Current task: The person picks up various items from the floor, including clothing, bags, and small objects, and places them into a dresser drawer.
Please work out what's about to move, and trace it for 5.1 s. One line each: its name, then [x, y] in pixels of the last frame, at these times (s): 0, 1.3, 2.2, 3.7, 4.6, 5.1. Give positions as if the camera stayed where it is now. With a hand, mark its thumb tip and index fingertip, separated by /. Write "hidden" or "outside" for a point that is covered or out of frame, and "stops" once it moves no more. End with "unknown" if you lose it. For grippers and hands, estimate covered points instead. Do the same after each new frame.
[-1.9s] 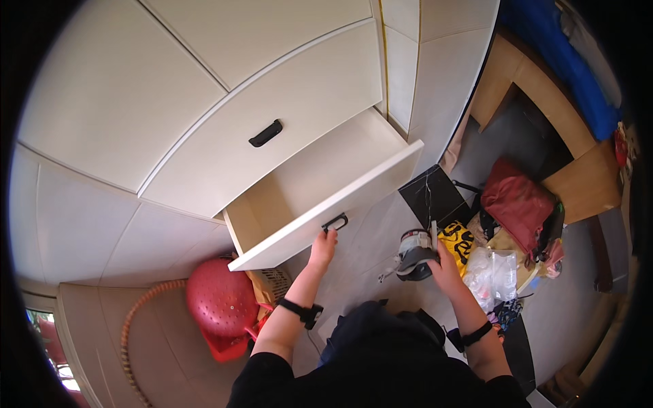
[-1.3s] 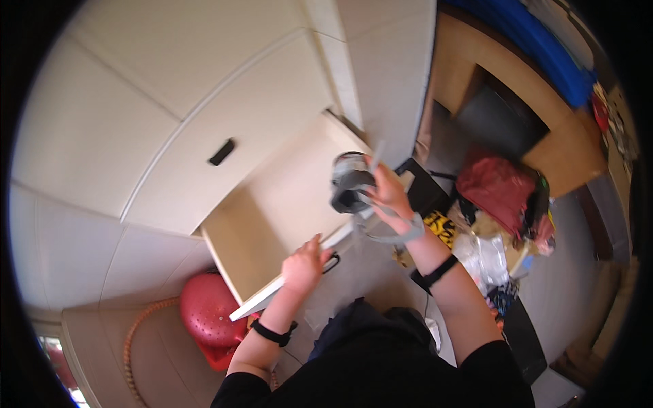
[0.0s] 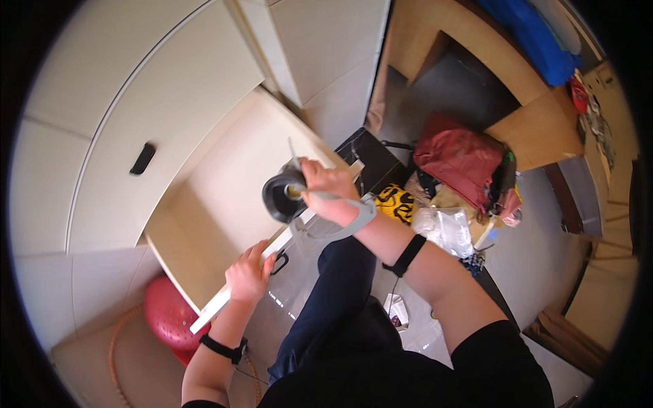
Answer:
white drawer with black handle: [245, 199] [250, 212] stops
grey respirator mask: [286, 195] [308, 231] [307, 251] [301, 214] [322, 207] [322, 207]
left hand: [274, 255]/[266, 244] [293, 294]/[291, 276] [293, 261]/[296, 251] [296, 215]/[285, 216] [371, 183]/[370, 179] [476, 230]/[469, 226]
right hand: [307, 189]/[307, 160] [323, 229]/[331, 213] [331, 263]/[334, 244] [428, 267]/[414, 258] [472, 356]/[475, 346] [517, 340]/[515, 331]

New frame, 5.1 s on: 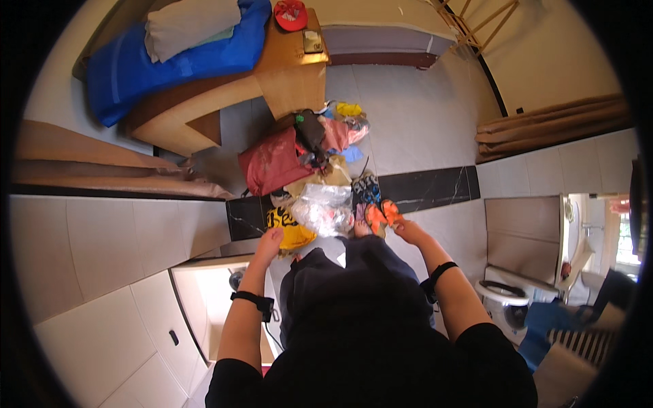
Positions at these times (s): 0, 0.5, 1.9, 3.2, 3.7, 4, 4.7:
plastic bag of pink and dark items: [355, 128] [355, 128] [363, 142] [290, 232] [238, 301] [247, 313] [257, 319]
left hand: [283, 232]/[283, 229] [320, 224]/[318, 224] [317, 209]/[317, 210] [280, 248]/[294, 236] [242, 313]/[242, 310] [245, 318]/[249, 315] [259, 328]/[261, 326]
right hand: [395, 230]/[393, 223] [396, 189]/[394, 187] [364, 151]/[365, 153] [273, 238]/[265, 241] [250, 272]/[244, 268] [247, 288]/[243, 285] [240, 308]/[239, 306]

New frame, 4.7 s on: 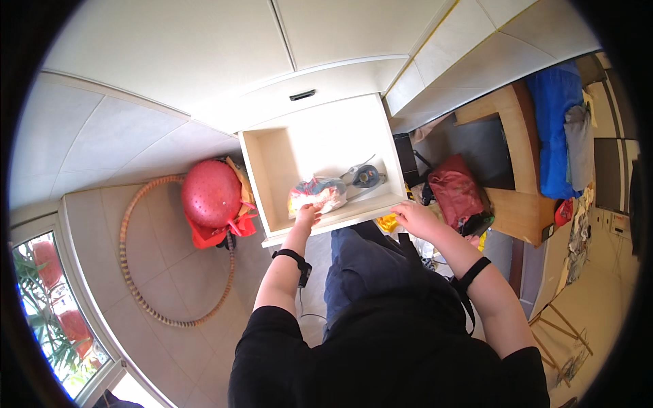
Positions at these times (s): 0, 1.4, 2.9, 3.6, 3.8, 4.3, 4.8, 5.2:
flat white plastic packet: hidden hidden [410, 242] [407, 240] [406, 242] [409, 241] [465, 247] [463, 263]
large crumpled clear plastic bag: [420, 235] [420, 235] [420, 235] [396, 245] [401, 257] [406, 253] [445, 266] [464, 246]
small bag of grey and orange items: hidden hidden hidden [408, 250] [408, 250] [405, 250] [443, 257] hidden
left hand: [317, 205]/[314, 202] [393, 252]/[389, 248] [374, 249]/[370, 248] [372, 247]/[369, 242] [371, 249]/[368, 244] [372, 251]/[369, 246] [396, 259]/[393, 252] [382, 252]/[381, 239]
right hand: [397, 217]/[392, 211] [418, 279]/[417, 279] [390, 248]/[392, 240] [384, 258]/[384, 253] [389, 267]/[388, 262] [405, 249]/[404, 251] [440, 269]/[439, 267] [474, 257]/[479, 248]

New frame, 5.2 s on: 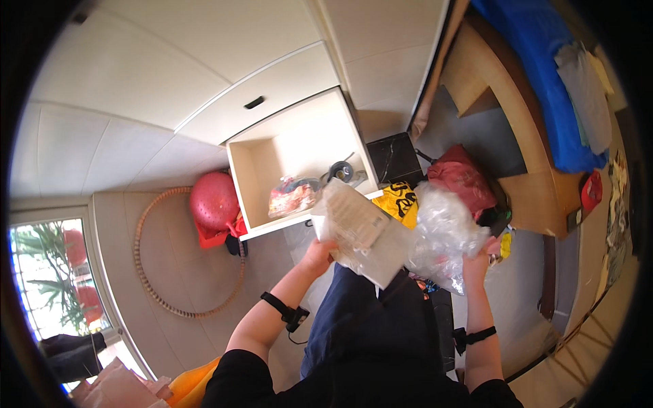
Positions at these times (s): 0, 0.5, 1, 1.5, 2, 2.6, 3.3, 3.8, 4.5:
flat white plastic packet: [362, 233] [242, 181] [214, 154] [214, 154] [214, 154] [214, 154] hidden hidden hidden
large crumpled clear plastic bag: [444, 237] [388, 183] [333, 170] [267, 159] [233, 182] [263, 178] [257, 170] [278, 167] [278, 167]
left hand: [337, 244]/[340, 232] [266, 206]/[265, 199] [274, 198]/[276, 200] [207, 180]/[248, 170] [219, 196]/[223, 190] [248, 191]/[259, 186] [242, 221]/[241, 224] [256, 210]/[261, 209] [342, 221]/[342, 220]
right hand: [465, 252]/[471, 240] [409, 195]/[418, 183] [347, 175]/[357, 159] [301, 163]/[304, 155] [317, 116]/[308, 128] [277, 187]/[287, 179] [271, 175]/[278, 162] [308, 221]/[311, 214] [402, 277]/[405, 272]

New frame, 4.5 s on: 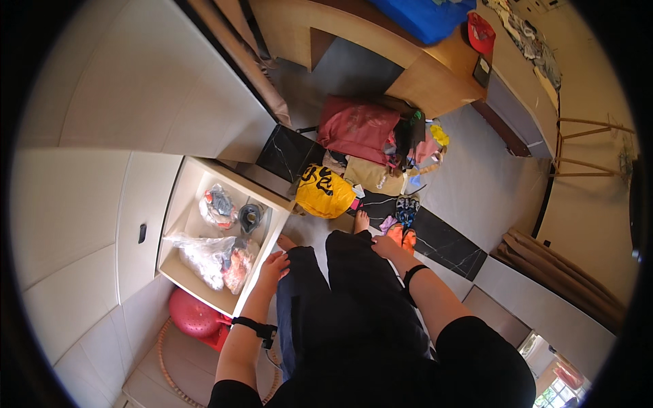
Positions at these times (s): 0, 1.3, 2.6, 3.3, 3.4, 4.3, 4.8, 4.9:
bundle of yellow and blue bags: [324, 191] [312, 194] [324, 240] [329, 236] [330, 238] [274, 273] [217, 300] [217, 302]
stack of grey, blue and pink cloths: hidden hidden [327, 216] [348, 207] [348, 210] [287, 204] [218, 219] [215, 212]
left hand: [282, 255]/[283, 251] [321, 247]/[318, 247] [318, 256]/[314, 256] [323, 253]/[320, 252] [326, 254]/[322, 253] [275, 295]/[268, 285] [222, 322]/[216, 314] [219, 324]/[214, 316]
right hand: [371, 246]/[371, 239] [333, 213]/[336, 207] [338, 218]/[340, 211] [352, 200]/[361, 195] [353, 201]/[361, 195] [298, 210]/[295, 191] [206, 222]/[208, 207] [203, 215]/[205, 200]

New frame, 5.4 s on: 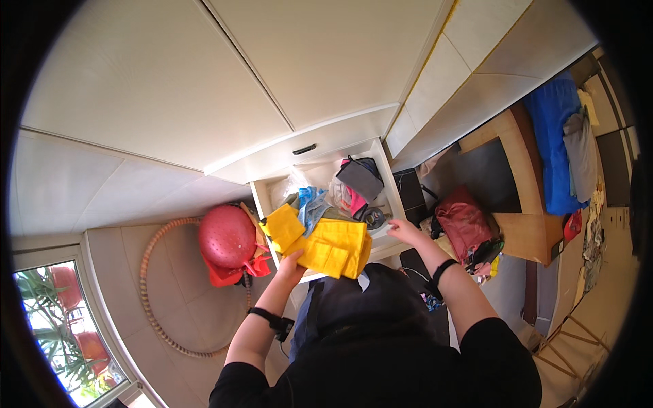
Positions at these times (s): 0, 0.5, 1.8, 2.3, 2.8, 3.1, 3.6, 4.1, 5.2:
grey respirator mask: [373, 217] [373, 217] [373, 217] [373, 217] [367, 218] [357, 234] [347, 240] stops
bundle of yellow and blue bags: [318, 237] [326, 201] [309, 206] stops
stack of grey, blue and pink cloths: [360, 182] [360, 182] [360, 182] [360, 182] [360, 182] [360, 182] [360, 182] [360, 182] [376, 216]
left hand: [302, 250]/[302, 240] [315, 214]/[318, 212] [341, 247]/[340, 237] [339, 283]/[331, 263] [339, 283]/[335, 262] [339, 283]/[335, 263] [339, 283]/[337, 262] [336, 285]/[333, 265] [331, 285]/[333, 264]
right hand: [386, 232]/[388, 222] [421, 258]/[423, 250] [406, 270]/[406, 262] [374, 238]/[374, 226] [371, 221]/[367, 211] [354, 240]/[354, 240] [350, 237]/[349, 236] [366, 200]/[375, 205] [376, 228]/[376, 220]

